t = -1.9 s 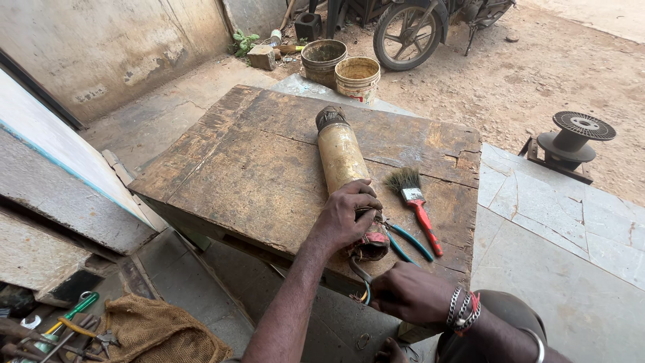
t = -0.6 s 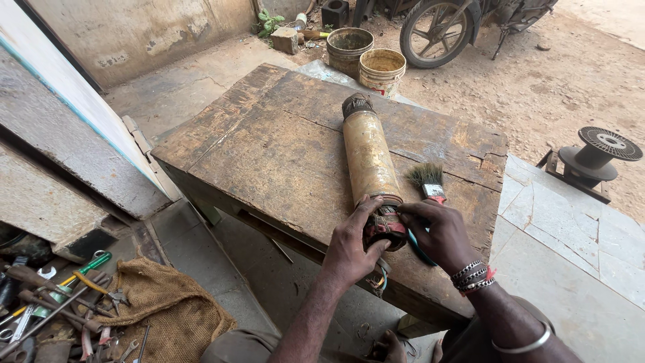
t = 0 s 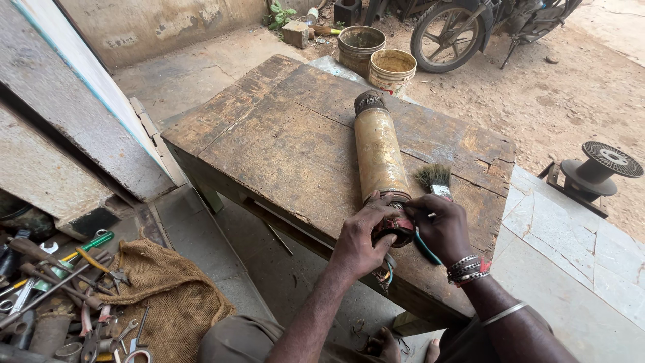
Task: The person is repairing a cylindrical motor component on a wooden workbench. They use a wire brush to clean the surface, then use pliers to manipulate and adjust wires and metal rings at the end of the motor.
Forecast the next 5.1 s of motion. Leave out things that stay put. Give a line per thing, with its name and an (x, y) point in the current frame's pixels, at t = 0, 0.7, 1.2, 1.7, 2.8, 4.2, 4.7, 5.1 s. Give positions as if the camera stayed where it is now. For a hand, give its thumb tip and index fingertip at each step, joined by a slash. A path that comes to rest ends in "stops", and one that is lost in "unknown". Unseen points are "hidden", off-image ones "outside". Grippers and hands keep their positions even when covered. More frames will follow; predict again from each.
teal-handled cutting pliers: (423, 246) (436, 213) (475, 191) (402, 194) (389, 190) (383, 187) (389, 191) (439, 172)
left hand: (397, 238)/(397, 208) (394, 245)/(382, 213) (401, 245)/(387, 210) (396, 247)/(379, 210) (399, 253)/(381, 216) (398, 251)/(388, 220) (394, 251)/(382, 221) (386, 254)/(385, 220)
right hand: (407, 213)/(410, 206) (446, 230)/(441, 226) (487, 226)/(462, 197) (431, 194)/(389, 176) (429, 172)/(389, 187) (428, 180)/(390, 182) (430, 191)/(399, 185) (470, 195)/(461, 182)

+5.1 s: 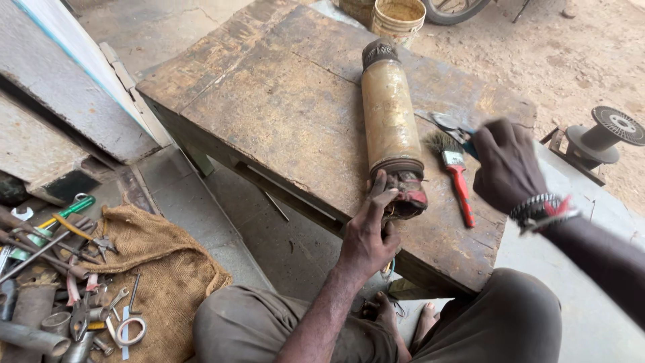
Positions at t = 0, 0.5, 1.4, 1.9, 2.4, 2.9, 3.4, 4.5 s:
teal-handled cutting pliers: (463, 138) (459, 199) (459, 199) (459, 199) (459, 199) (459, 199) (459, 199) hidden
left hand: (389, 223)/(391, 188) (399, 205)/(393, 181) (396, 208)/(391, 193) (390, 209)/(383, 205) (397, 207)/(386, 193) (396, 184)/(392, 177) (396, 172)/(388, 164) (394, 203)/(390, 190)
right hand: (483, 162)/(474, 148) (433, 175)/(440, 156) (427, 187)/(426, 170) (416, 189)/(418, 180) (492, 137)/(495, 145) (427, 221)/(422, 215) (404, 201)/(403, 179) (407, 211)/(404, 178)

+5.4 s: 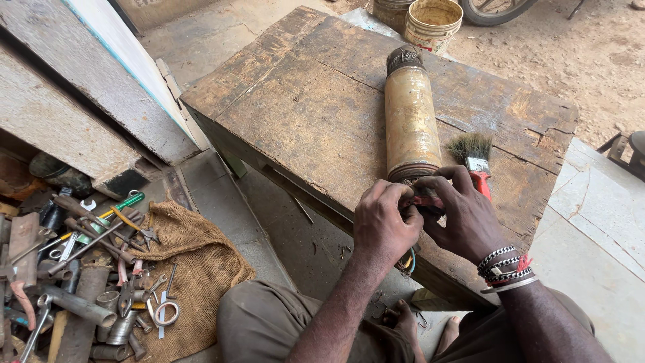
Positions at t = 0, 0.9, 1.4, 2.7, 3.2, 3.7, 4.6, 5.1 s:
left hand: (412, 207)/(406, 196) (410, 209)/(401, 190) (405, 204)/(400, 195) (411, 204)/(402, 193) (407, 205)/(397, 191) (396, 185)/(397, 177) (395, 193)/(395, 196) (407, 183)/(400, 177)

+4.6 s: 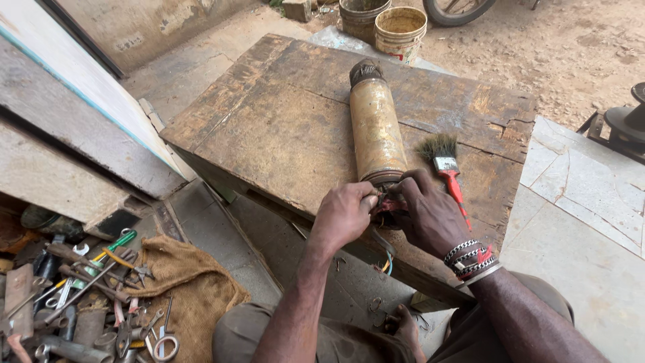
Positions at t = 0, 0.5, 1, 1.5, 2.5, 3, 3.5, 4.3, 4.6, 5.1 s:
teal-handled cutting pliers: hidden hidden hidden hidden (406, 187) (406, 187) (421, 194) (432, 176) (385, 236) (377, 237)
left hand: (374, 200)/(375, 203) (384, 189)/(377, 184) (367, 195)/(363, 191) (395, 218)/(379, 203) (366, 211)/(355, 194) (365, 213)/(355, 195) (366, 210)/(355, 191) (364, 203)/(361, 213) (351, 205)/(350, 215) (345, 193)/(347, 196)
right hand: (395, 215)/(399, 187) (397, 219)/(399, 185) (397, 197)/(399, 189) (411, 176)/(417, 156) (405, 191)/(403, 174) (408, 220)/(413, 208) (439, 210)/(446, 204) (432, 206)/(432, 196) (424, 259)/(392, 247) (419, 258)/(376, 243)

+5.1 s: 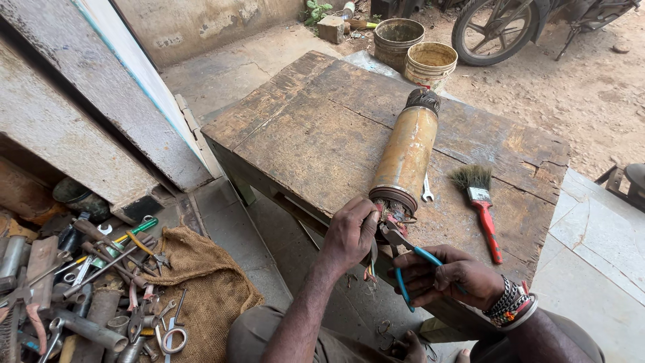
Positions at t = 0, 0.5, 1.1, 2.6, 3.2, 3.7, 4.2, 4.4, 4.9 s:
teal-handled cutting pliers: (408, 256) (412, 256) (440, 230) (409, 180) (416, 182) (432, 179) (409, 178) (407, 181) (417, 188)
left hand: (377, 209)/(377, 213) (385, 221)/(390, 216) (381, 219)/(379, 216) (407, 221)/(385, 208) (415, 223)/(392, 207) (407, 221)/(391, 205) (416, 223)/(388, 200) (416, 223)/(383, 201) (412, 223)/(379, 197)
right hand: (443, 284)/(399, 264) (445, 279)/(405, 262) (447, 266)/(432, 244) (436, 199)/(399, 178) (449, 197)/(439, 184) (457, 193)/(437, 173) (449, 195)/(411, 180) (448, 197)/(410, 182) (451, 194)/(453, 183)

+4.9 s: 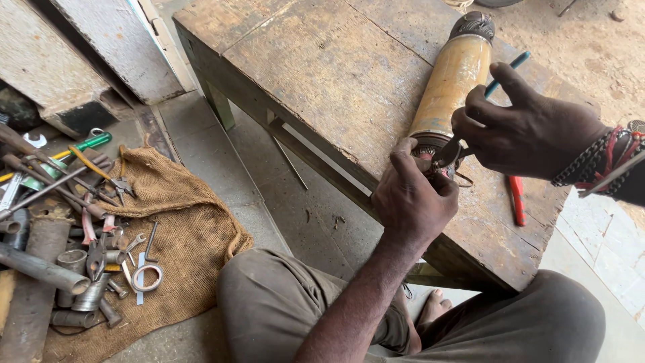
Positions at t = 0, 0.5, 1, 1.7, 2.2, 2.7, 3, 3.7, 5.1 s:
teal-handled cutting pliers: (464, 136) (475, 142) (461, 176) (458, 178) (457, 178) (460, 179) (462, 178) (458, 182) (445, 207)
left hand: (439, 175)/(411, 141) (433, 173)/(411, 135) (419, 189)/(410, 176) (407, 184)/(397, 176) (410, 187)/(401, 181) (413, 183)/(397, 188) (413, 182)/(398, 191) (412, 184)/(401, 184) (411, 186)/(402, 192)
right hand: (488, 147)/(495, 134) (491, 155)/(485, 147) (454, 194)/(467, 193) (453, 197)/(461, 191) (455, 197)/(461, 190) (456, 195)/(462, 191) (456, 194)/(464, 191) (455, 189)/(467, 179) (461, 232)/(436, 212)

